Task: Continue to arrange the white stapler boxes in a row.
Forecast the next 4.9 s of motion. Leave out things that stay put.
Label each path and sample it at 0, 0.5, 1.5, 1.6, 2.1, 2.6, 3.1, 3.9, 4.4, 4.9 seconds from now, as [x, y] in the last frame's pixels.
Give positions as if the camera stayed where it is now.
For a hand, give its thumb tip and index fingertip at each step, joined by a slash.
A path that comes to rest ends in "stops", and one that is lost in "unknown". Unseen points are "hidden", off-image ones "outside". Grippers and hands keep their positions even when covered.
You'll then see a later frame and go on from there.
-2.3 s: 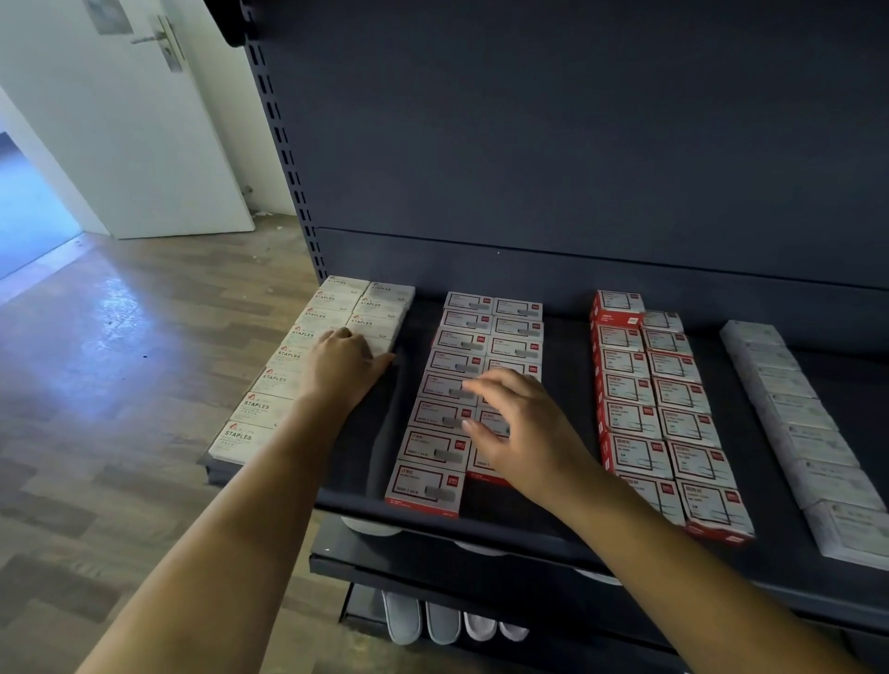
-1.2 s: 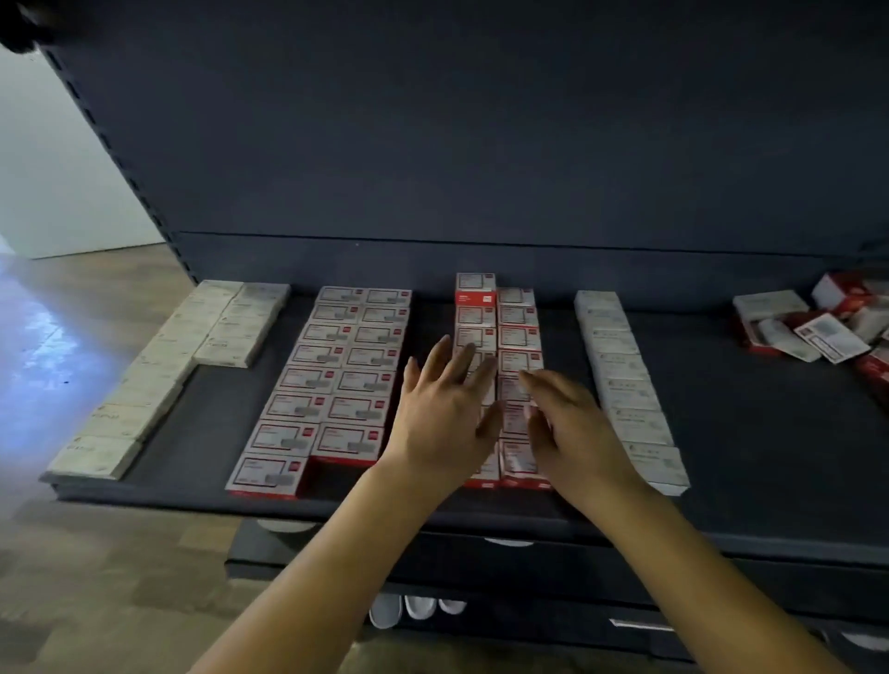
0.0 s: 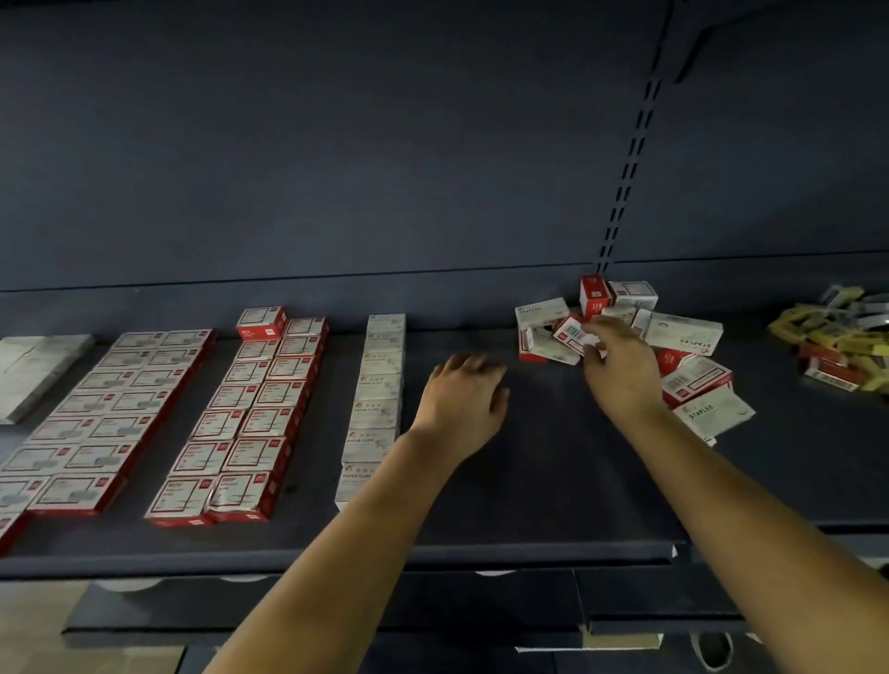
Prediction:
red and white staple box: [575, 335] [574, 336] [505, 432] [504, 440] [484, 432] [486, 419] [445, 427] [318, 427] [217, 452] [105, 484]
left hand: [505, 382]/[503, 355] [506, 403]/[503, 382] [484, 423]/[493, 423] [484, 427]/[490, 422] [486, 443]/[484, 410] [459, 431]/[465, 406] [457, 443]/[445, 417] [267, 450]/[289, 443] [171, 450]/[183, 451] [56, 468]/[93, 452]
right hand: [592, 345]/[583, 320] [586, 343]/[588, 325] [500, 409]/[492, 405] [502, 423]/[497, 416] [512, 414]/[505, 408] [522, 416]/[521, 394] [438, 427]/[437, 413] [334, 407]/[337, 397] [247, 416]/[236, 428] [112, 465]/[126, 447]

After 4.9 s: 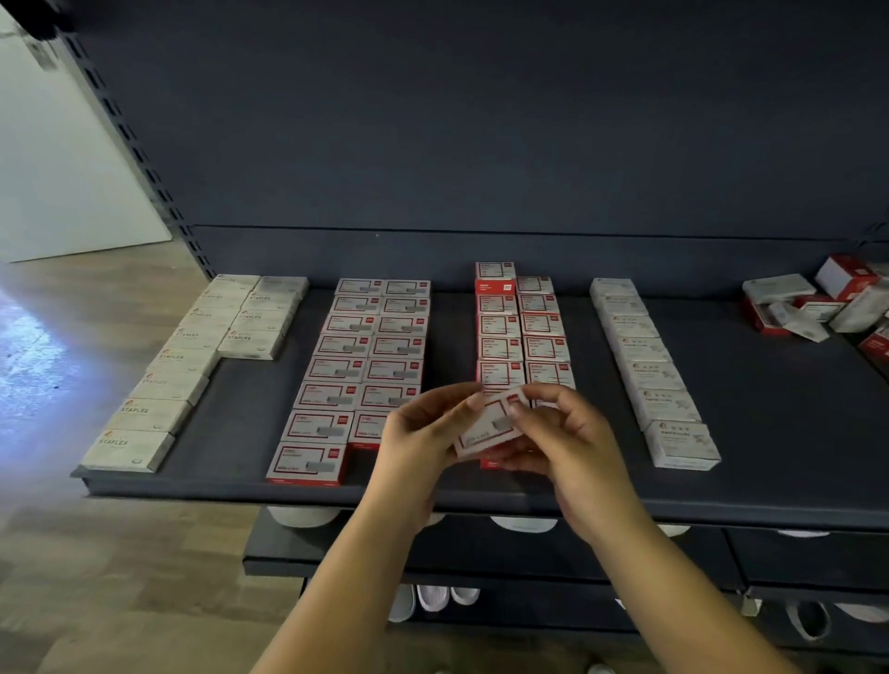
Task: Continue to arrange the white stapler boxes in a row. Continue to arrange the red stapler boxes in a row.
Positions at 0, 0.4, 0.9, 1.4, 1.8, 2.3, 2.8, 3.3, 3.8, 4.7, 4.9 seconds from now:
red and white staple box: [489, 422] [426, 432] [383, 462] [377, 462] [368, 461] [364, 459] [377, 463] stops
left hand: [485, 403]/[490, 390] [411, 420]/[413, 397] [338, 481]/[344, 432] [338, 481]/[339, 431] [342, 480]/[341, 435] [339, 476]/[341, 431] [405, 472]/[398, 394] [647, 435]/[638, 399] [870, 444]/[840, 421] [887, 432]/[876, 400] outside
right hand: [509, 405]/[509, 388] [420, 449]/[423, 387] [378, 476]/[384, 436] [374, 478]/[379, 449] [376, 477]/[366, 448] [362, 480]/[360, 452] [405, 468]/[397, 441] [663, 429]/[649, 393] outside/[869, 402] outside outside

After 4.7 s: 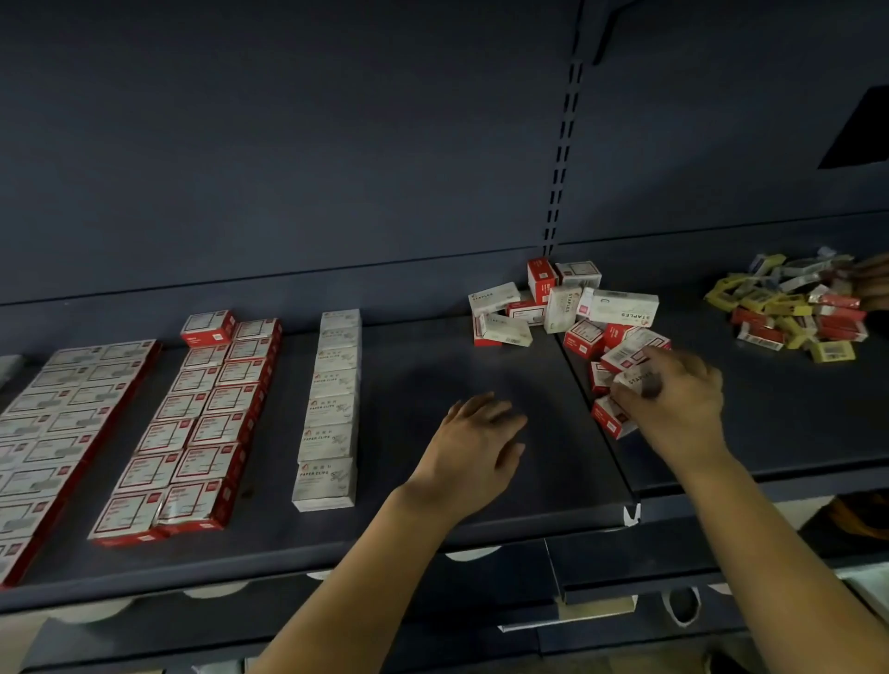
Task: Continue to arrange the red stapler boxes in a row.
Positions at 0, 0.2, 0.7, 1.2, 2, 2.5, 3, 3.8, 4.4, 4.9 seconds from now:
white staple box: [640, 378] [611, 381] [490, 427] [453, 412] [360, 420] [26, 471] outside outside outside outside
left hand: [521, 435]/[526, 402] [522, 430]/[529, 404] [481, 434]/[498, 409] [418, 414]/[434, 392] [339, 421]/[332, 378] [30, 488]/[65, 439] outside outside outside outside
right hand: [614, 386]/[640, 350] [576, 389]/[609, 342] [463, 449]/[492, 378] [485, 427]/[480, 383] [376, 443]/[386, 384] outside/[61, 426] outside outside outside [1, 503]/[9, 448]

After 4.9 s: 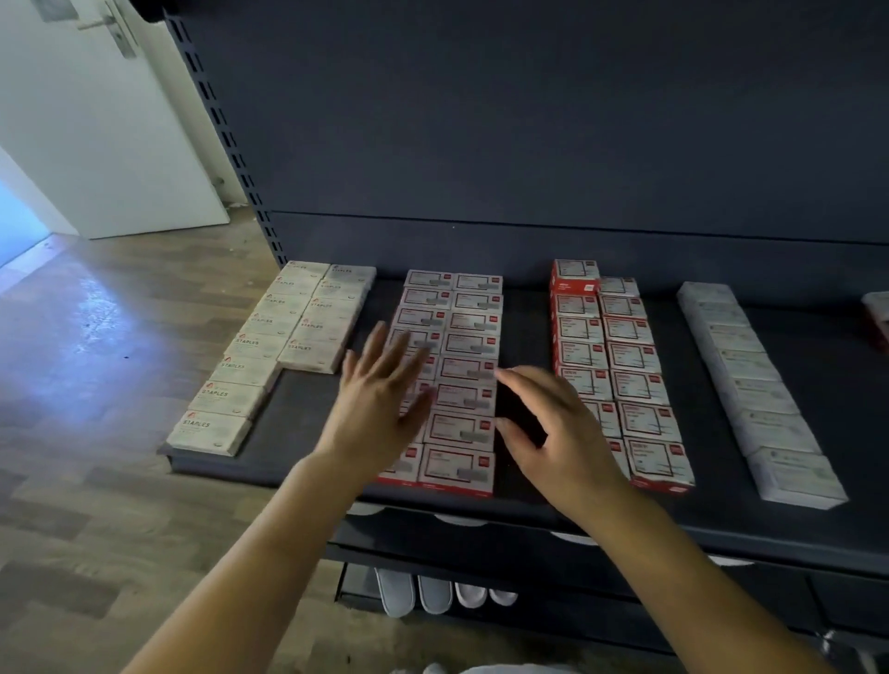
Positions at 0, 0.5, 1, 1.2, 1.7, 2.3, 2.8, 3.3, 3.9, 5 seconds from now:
white staple box: outside outside outside outside outside outside outside outside [800, 460] [302, 392]
left hand: [437, 385]/[428, 336] [744, 464]/[705, 415] outside outside [884, 399]/[868, 355] outside outside outside [784, 486]/[772, 435] [301, 413]/[314, 402]
right hand: [496, 419]/[493, 367] [753, 447]/[738, 391] outside outside outside outside outside outside [810, 494]/[762, 423] [408, 423]/[394, 359]

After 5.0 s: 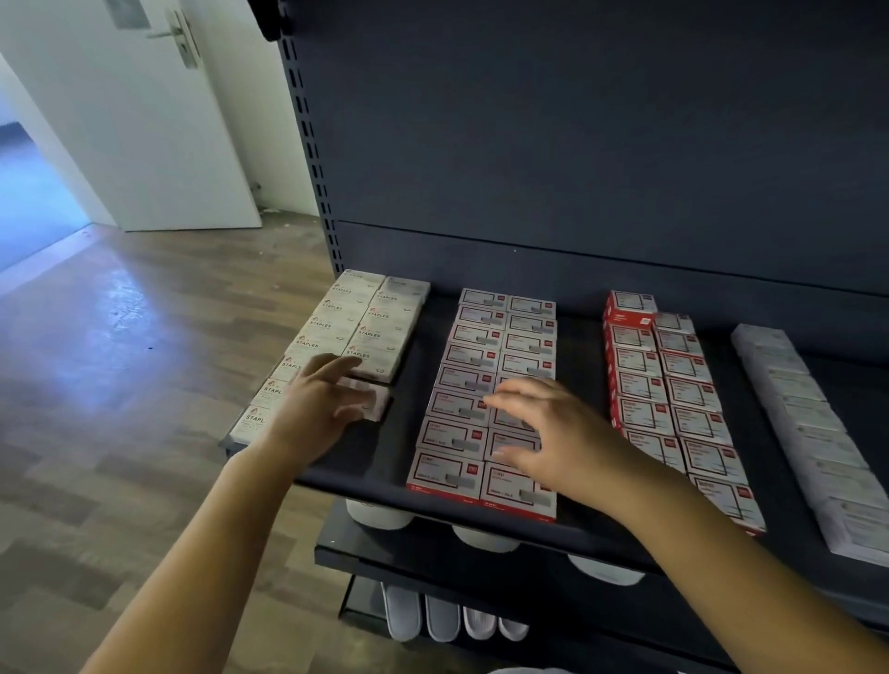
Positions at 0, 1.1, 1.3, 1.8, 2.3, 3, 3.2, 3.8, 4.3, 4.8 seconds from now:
left hand: [359, 420]/[371, 409] [432, 417]/[455, 373] [558, 439]/[557, 400] [871, 529]/[817, 476] outside outside outside outside outside outside
right hand: [481, 440]/[468, 374] [519, 444]/[507, 391] [578, 460]/[566, 406] [838, 515]/[810, 461] outside outside outside outside outside outside

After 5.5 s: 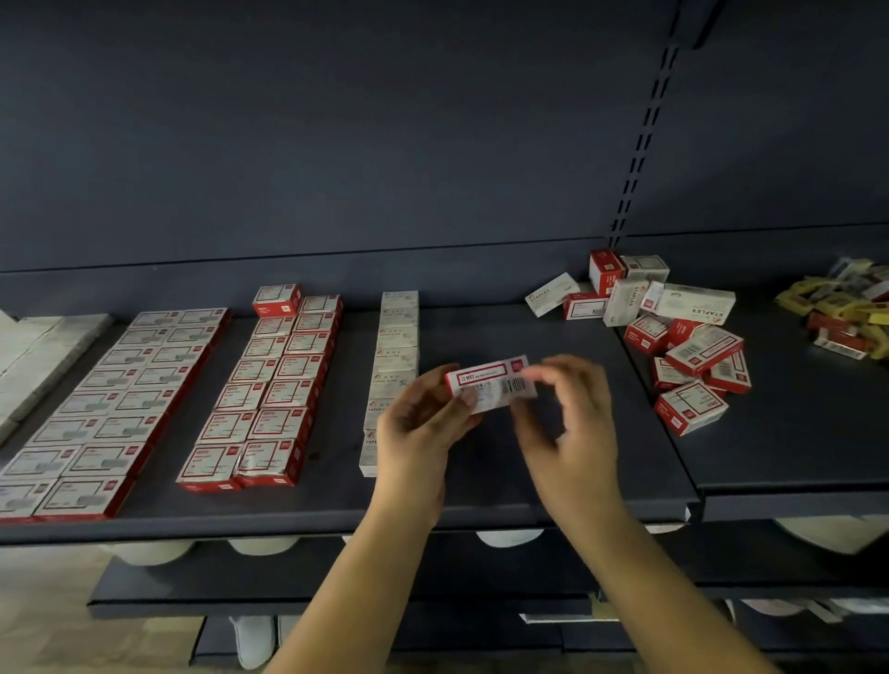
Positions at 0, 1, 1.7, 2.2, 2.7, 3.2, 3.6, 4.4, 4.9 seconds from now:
red and white staple box: [492, 385] [494, 367] [502, 357] [488, 396] [331, 400] [121, 403] [31, 388] [102, 342] [152, 315]
left hand: [473, 394]/[466, 369] [481, 388]/[486, 370] [472, 382]/[475, 373] [454, 382]/[451, 357] [298, 399]/[317, 381] [66, 397]/[129, 385] [4, 381]/[39, 375] [108, 348]/[134, 322] [136, 317]/[163, 305]
right hand: [510, 404]/[518, 371] [488, 390]/[511, 392] [528, 369]/[518, 358] [493, 374]/[481, 366] [329, 416]/[344, 368] [132, 436]/[166, 362] [32, 416]/[76, 347] [104, 356]/[115, 325] [133, 355]/[139, 328]

